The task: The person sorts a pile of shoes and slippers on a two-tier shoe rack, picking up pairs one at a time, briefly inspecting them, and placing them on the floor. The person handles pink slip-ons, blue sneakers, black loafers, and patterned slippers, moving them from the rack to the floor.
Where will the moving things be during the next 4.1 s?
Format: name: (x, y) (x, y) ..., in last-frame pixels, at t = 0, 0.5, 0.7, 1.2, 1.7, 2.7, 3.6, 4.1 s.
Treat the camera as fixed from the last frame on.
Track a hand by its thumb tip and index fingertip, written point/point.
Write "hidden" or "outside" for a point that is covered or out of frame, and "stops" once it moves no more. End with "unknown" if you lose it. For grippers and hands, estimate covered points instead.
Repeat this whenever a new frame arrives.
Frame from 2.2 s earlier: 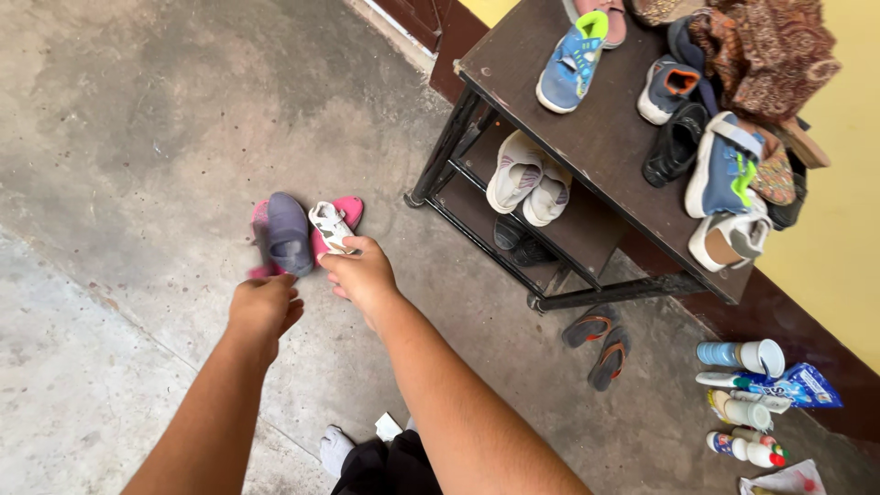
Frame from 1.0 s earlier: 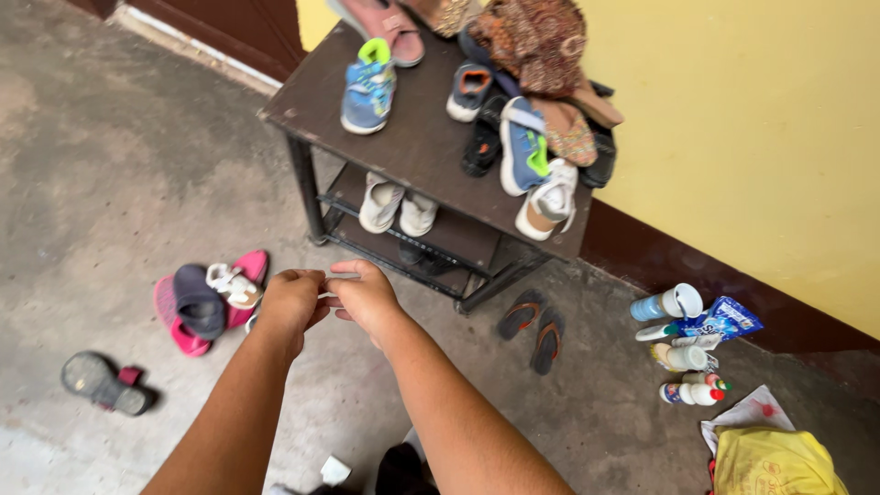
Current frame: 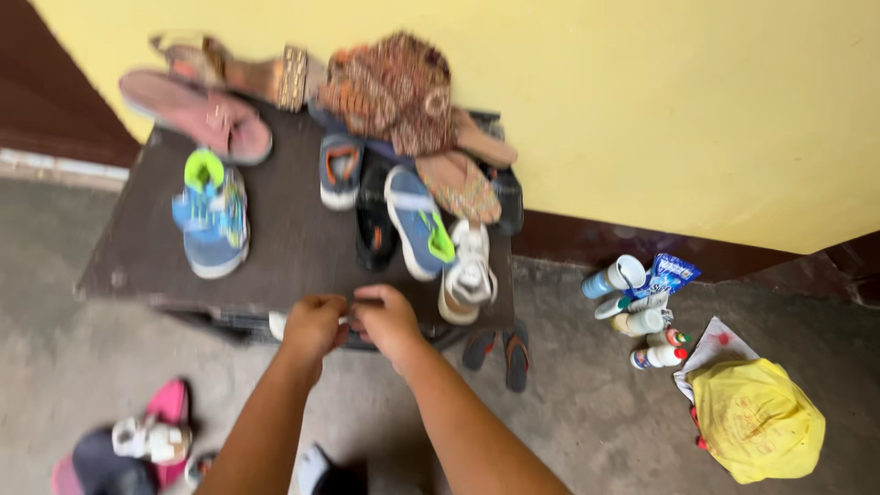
brown and orange patterned cloth: (392, 91) (392, 91) (392, 91) (392, 91) (392, 91) (328, 63) (283, 168) (267, 137)
left hand: (339, 302)/(346, 304) (334, 243)/(341, 248) (347, 226)/(354, 231) (399, 198)/(381, 204) (404, 187)/(372, 183) (306, 106)/(276, 85) (263, 148)/(251, 145) (228, 95)/(166, 52)
right hand: (357, 306)/(356, 291) (361, 251)/(362, 239) (384, 226)/(381, 214) (439, 199)/(438, 188) (436, 192)/(436, 178) (320, 123)/(316, 126) (294, 184)/(314, 175) (283, 116)/(294, 85)

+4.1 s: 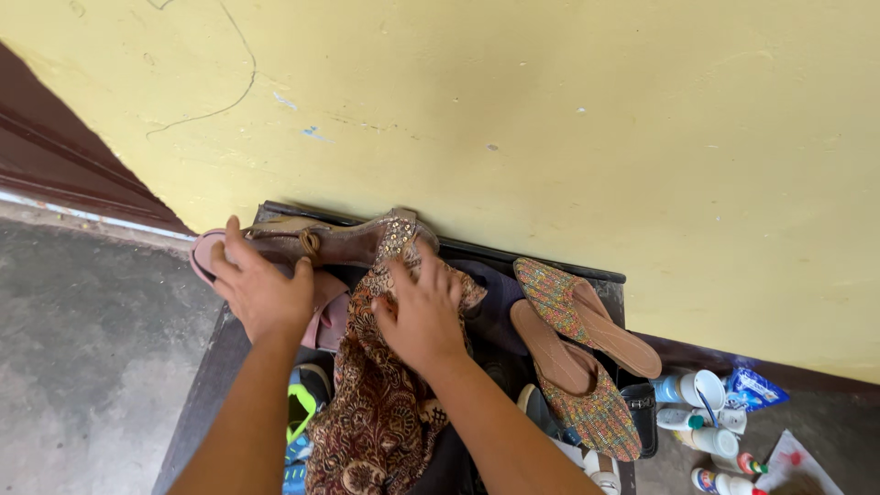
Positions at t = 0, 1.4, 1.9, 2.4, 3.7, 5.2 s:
brown and orange patterned cloth: (378, 392) (423, 449) stops
gold embellished heeled sandal: (346, 241) (373, 267) (375, 277) (343, 282) outside outside
dark purple slipper: (488, 296) (488, 296) (455, 302) (439, 299) outside outside
left hand: (305, 266)/(232, 224) (359, 293)/(318, 285) (370, 306)/(327, 317) (350, 332)/(315, 354) outside outside
right hand: (377, 304)/(391, 261) (429, 358)/(445, 324) (439, 338)/(465, 335) (467, 321)/(479, 336) outside outside

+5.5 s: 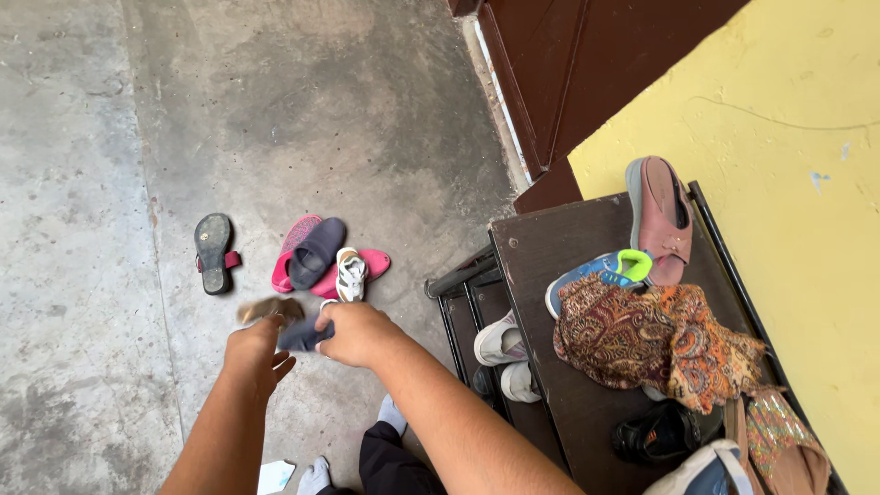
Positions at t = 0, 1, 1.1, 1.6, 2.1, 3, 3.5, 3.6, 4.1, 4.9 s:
gold embellished heeled sandal: (270, 312) (231, 336) stops
dark purple slipper: (308, 331) (324, 323) stops
blue sneaker with green lining and grey strap: (704, 472) (704, 472) (704, 472) (704, 472) outside outside (648, 423) (607, 406) (397, 366) (331, 386)
white and tan sneaker: outside outside outside outside outside outside (636, 462) (608, 444) (447, 402) (375, 415)
left hand: (281, 316)/(275, 323) (339, 322)/(331, 326) (363, 324)/(354, 328) (513, 373)/(501, 367) (633, 456)/(586, 408) (654, 477)/(619, 453) (594, 419)/(570, 413) (561, 404)/(540, 399) (384, 379)/(380, 382) (323, 397)/(318, 413)
right hand: (320, 352)/(321, 327) (380, 394)/(388, 372) (404, 397)/(412, 375) (568, 442)/(577, 421) outside outside outside/(619, 470) (590, 479)/(596, 451) (437, 431)/(457, 403) (369, 421)/(382, 425)

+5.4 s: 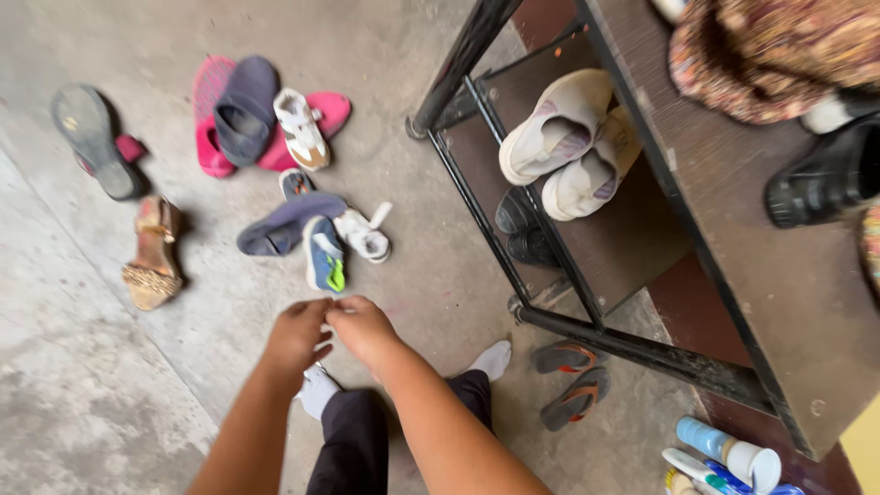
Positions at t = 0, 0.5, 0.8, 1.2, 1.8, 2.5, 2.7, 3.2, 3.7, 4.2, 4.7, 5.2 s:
black loafer: (825, 176) (825, 176) (825, 176) (825, 176) (825, 176) (762, 145) (743, 144) (686, 165) (759, 170) (828, 170) outside outside
multicolored woven slipper: (872, 247) (872, 247) (872, 247) (872, 247) (872, 247) (774, 205) (775, 202) (825, 198) (860, 225) stops
left hand: (326, 299)/(329, 305) (345, 302)/(352, 304) (407, 284)/(403, 283) (556, 231)/(532, 228) (700, 250)/(666, 235) (709, 195)/(693, 143) (697, 173)/(671, 125) (639, 187)/(604, 157) (728, 195)/(674, 214) (800, 186)/(713, 201) (858, 210)/(748, 216) outside/(776, 241)
right hand: (330, 316)/(332, 308) (347, 323)/(343, 310) (433, 310)/(425, 288) (632, 293)/(622, 269) (802, 328)/(785, 306) (724, 289)/(721, 273) (730, 279)/(754, 269) (798, 289)/(869, 292) (787, 213)/(783, 231) (849, 227)/(779, 224) outside/(831, 248) outside/(878, 274)

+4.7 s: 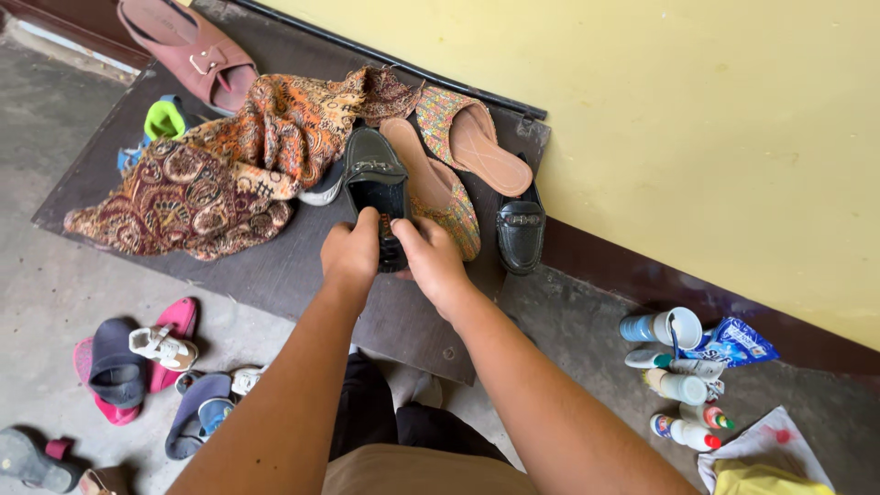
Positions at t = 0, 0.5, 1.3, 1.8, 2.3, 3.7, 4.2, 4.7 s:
black loafer: (375, 190) (363, 195) (238, 225) (134, 308) (57, 423) (82, 475) (115, 472) (142, 489)
left hand: (369, 212)/(363, 234) (361, 226)/(359, 248) (210, 275)/(227, 291) (61, 409)/(107, 405) outside outside outside outside
right hand: (398, 222)/(390, 228) (394, 237)/(386, 238) (250, 287)/(254, 282) (110, 421)/(139, 389) outside outside outside outside

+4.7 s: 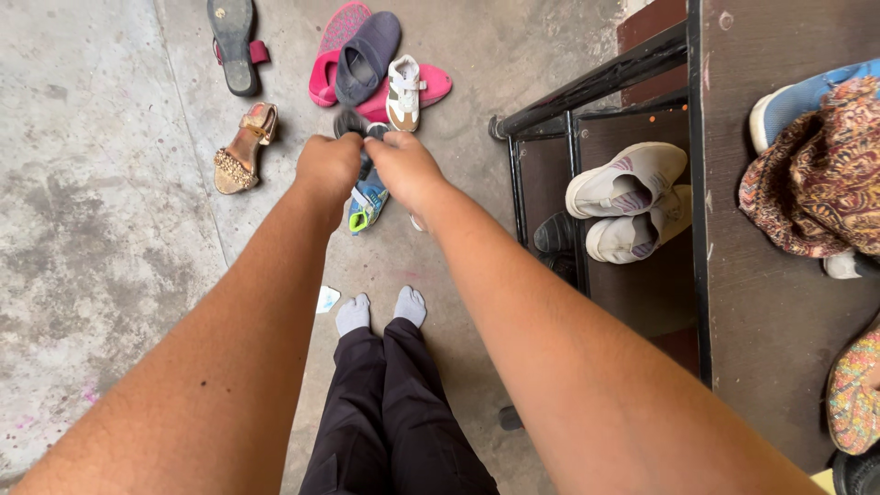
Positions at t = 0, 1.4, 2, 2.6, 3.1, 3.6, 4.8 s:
multicolored woven slipper: (857, 392) (857, 392) (857, 392) (857, 392) (857, 392) (857, 392) (848, 320)
left hand: (356, 138)/(348, 149) (495, 153)/(484, 155) (660, 190)/(635, 184) (794, 266)/(762, 249) outside/(847, 316) outside (841, 316)/(811, 287)
right hand: (366, 138)/(377, 137) (516, 166)/(523, 152) (692, 215)/(675, 200) (817, 299)/(780, 278) outside/(853, 351) outside (850, 371)/(869, 384)

